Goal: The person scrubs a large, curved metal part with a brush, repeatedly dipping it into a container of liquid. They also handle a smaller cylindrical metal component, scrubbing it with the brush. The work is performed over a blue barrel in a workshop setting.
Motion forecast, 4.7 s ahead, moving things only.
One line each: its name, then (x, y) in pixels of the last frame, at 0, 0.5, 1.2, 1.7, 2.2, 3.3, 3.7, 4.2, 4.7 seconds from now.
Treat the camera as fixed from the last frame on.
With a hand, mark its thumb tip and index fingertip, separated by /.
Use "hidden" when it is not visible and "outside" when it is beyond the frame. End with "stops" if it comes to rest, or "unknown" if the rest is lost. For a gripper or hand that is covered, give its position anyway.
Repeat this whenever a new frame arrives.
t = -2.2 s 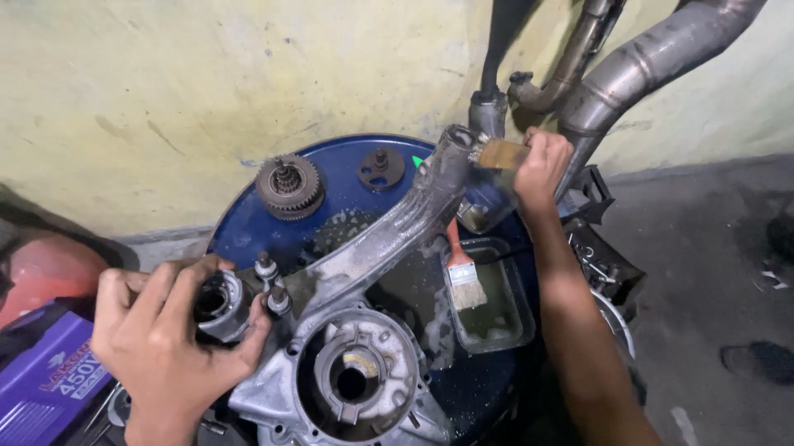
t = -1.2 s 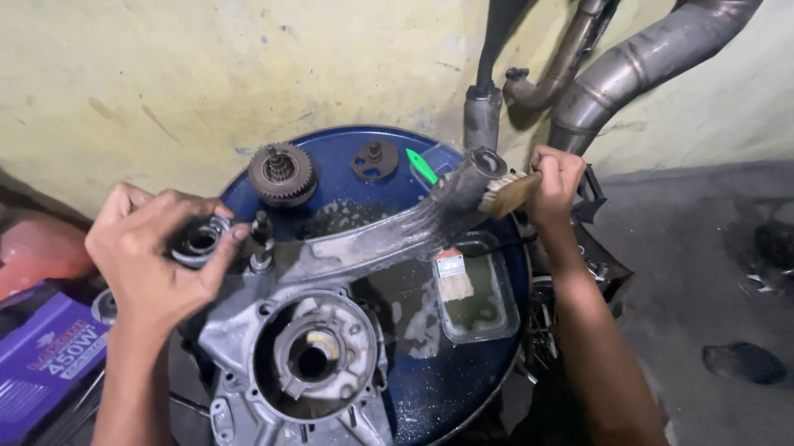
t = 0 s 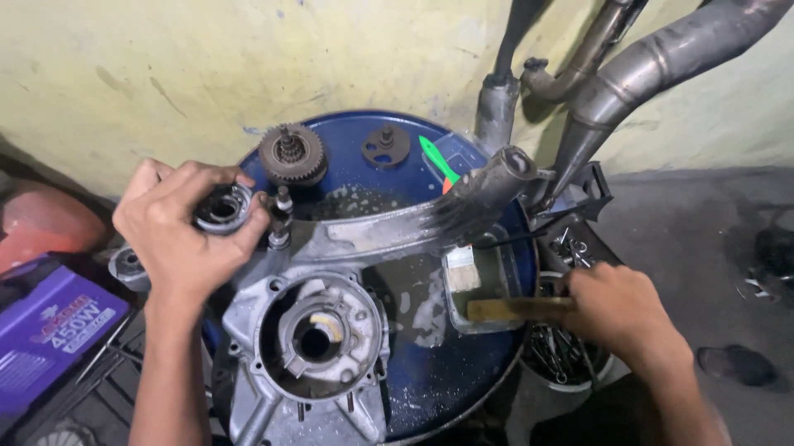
wooden-handled wire brush: (527, 308) (505, 239) (494, 214) (479, 241) (453, 240) (517, 217) (502, 225) (505, 219) (496, 198)
left hand: (259, 197)/(243, 183) (257, 181)/(251, 175) (255, 186)/(247, 182) (258, 187)/(250, 181) (263, 185)/(251, 181) (259, 189)/(247, 181) (257, 189)/(246, 183) (261, 191)/(247, 183) (259, 195)/(249, 183)
right hand: (548, 319)/(580, 312) (552, 317)/(534, 251) (520, 281)/(516, 250) (488, 251)/(461, 271) (461, 266)/(442, 285) (544, 260)/(529, 225) (518, 282)/(507, 219) (536, 268)/(499, 207) (528, 231)/(492, 183)

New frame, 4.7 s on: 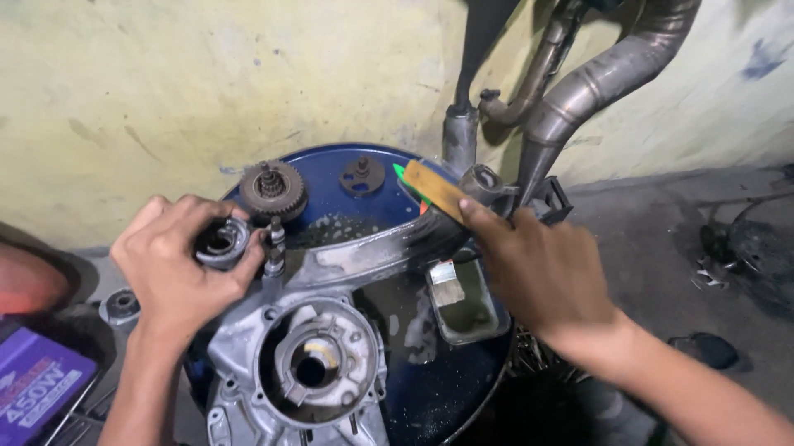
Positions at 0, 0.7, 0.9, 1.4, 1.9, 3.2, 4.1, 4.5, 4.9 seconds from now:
wooden-handled wire brush: (471, 213) (512, 231) (478, 240) (439, 244) (475, 262) (488, 220) (485, 218) (483, 219) (479, 222)
left hand: (252, 227)/(242, 216) (250, 224)/(234, 214) (252, 220)/(236, 215) (253, 223)/(242, 217) (249, 219)/(237, 216) (308, 220)/(310, 219) (391, 246)/(390, 228) (396, 250)/(387, 245) (387, 261)/(397, 238)
right hand: (503, 240)/(467, 200) (540, 258)/(516, 225) (516, 259)/(475, 230) (466, 273)/(423, 226) (489, 293)/(467, 251) (510, 253)/(490, 214) (508, 251)/(492, 206) (506, 248)/(486, 206) (512, 258)/(492, 212)

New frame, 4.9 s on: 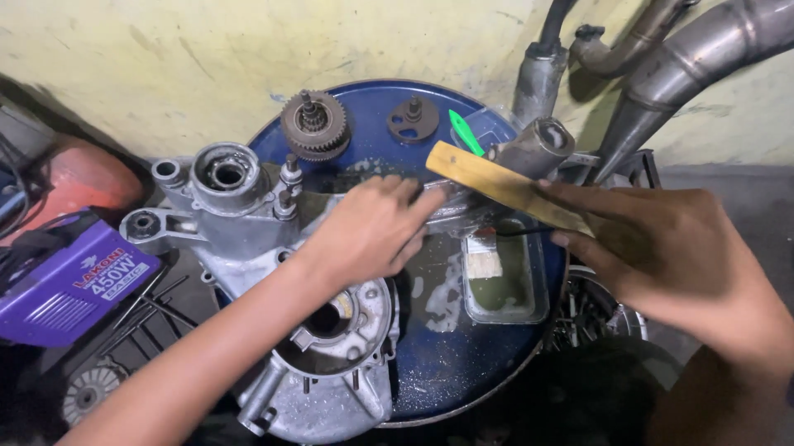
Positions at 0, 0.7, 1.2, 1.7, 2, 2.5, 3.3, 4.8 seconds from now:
wooden-handled wire brush: (531, 198) (539, 202) (539, 208) (540, 207) (536, 213) (537, 241) (504, 233) (515, 231)
left hand: (417, 226)/(432, 201) (412, 253)/(428, 217) (413, 256)/(442, 212) (414, 256)/(445, 216) (418, 239)/(431, 224) (423, 238)/(423, 197) (389, 240)/(421, 199) (410, 205)/(427, 182)
right hand: (564, 250)/(550, 189) (572, 247)/(554, 183) (572, 251)/(555, 191) (572, 254)/(558, 192) (580, 235)/(556, 183) (592, 248)/(567, 236) (561, 236)/(536, 222) (568, 236)/(555, 225)

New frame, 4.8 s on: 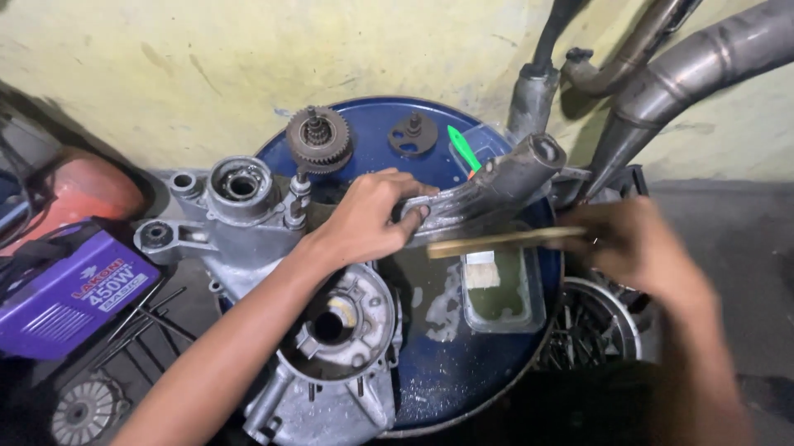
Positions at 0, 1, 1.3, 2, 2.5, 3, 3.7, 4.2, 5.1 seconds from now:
wooden-handled wire brush: (515, 240) (510, 238) (488, 243) (495, 241) (507, 238) (503, 247) (522, 237) (501, 244) (520, 239)
left hand: (417, 214)/(433, 192) (429, 214)/(438, 195) (432, 227)/(436, 197) (434, 231)/(437, 201) (444, 217)/(432, 196) (431, 202)/(435, 205) (429, 204)/(436, 197) (426, 204)/(431, 208) (428, 205)/(436, 198)
right hand: (566, 246)/(553, 235) (556, 249)/(553, 238) (523, 260)/(528, 263) (540, 251)/(537, 247) (544, 242)/(549, 245) (545, 253)/(536, 250) (556, 253)/(552, 244) (550, 262)/(542, 250) (565, 251)/(558, 239)

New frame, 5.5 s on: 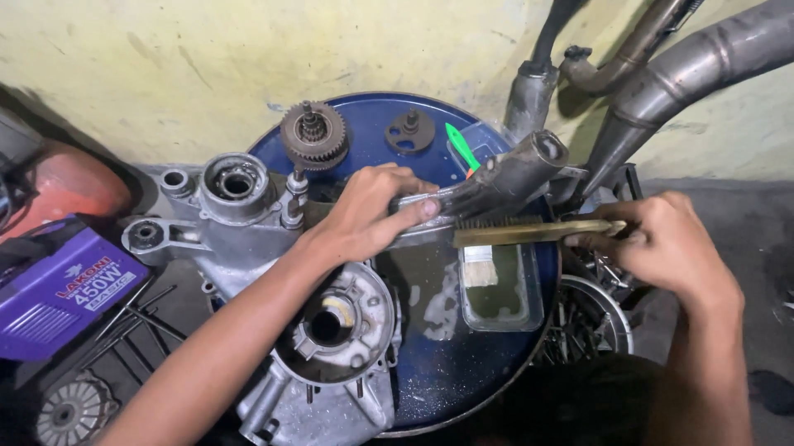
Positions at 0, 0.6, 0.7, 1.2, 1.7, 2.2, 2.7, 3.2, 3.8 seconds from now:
wooden-handled wire brush: (540, 232) (493, 239) (550, 228) (472, 245) (487, 250) (663, 252) (529, 259) (415, 218) (408, 215)
left hand: (432, 202)/(436, 196) (427, 209)/(431, 201) (430, 199)/(434, 193) (434, 199)/(435, 201) (433, 201)/(431, 212) (431, 249)/(439, 190) (434, 187)/(399, 218) (405, 191)/(385, 206) (381, 196)/(380, 205)
right hand: (595, 241)/(580, 228) (528, 253)/(552, 255) (594, 238)/(597, 229) (506, 251)/(503, 241) (524, 265)/(526, 246) (706, 272)/(748, 226) (524, 231)/(515, 218) (402, 154)/(422, 184) (369, 223)/(365, 227)

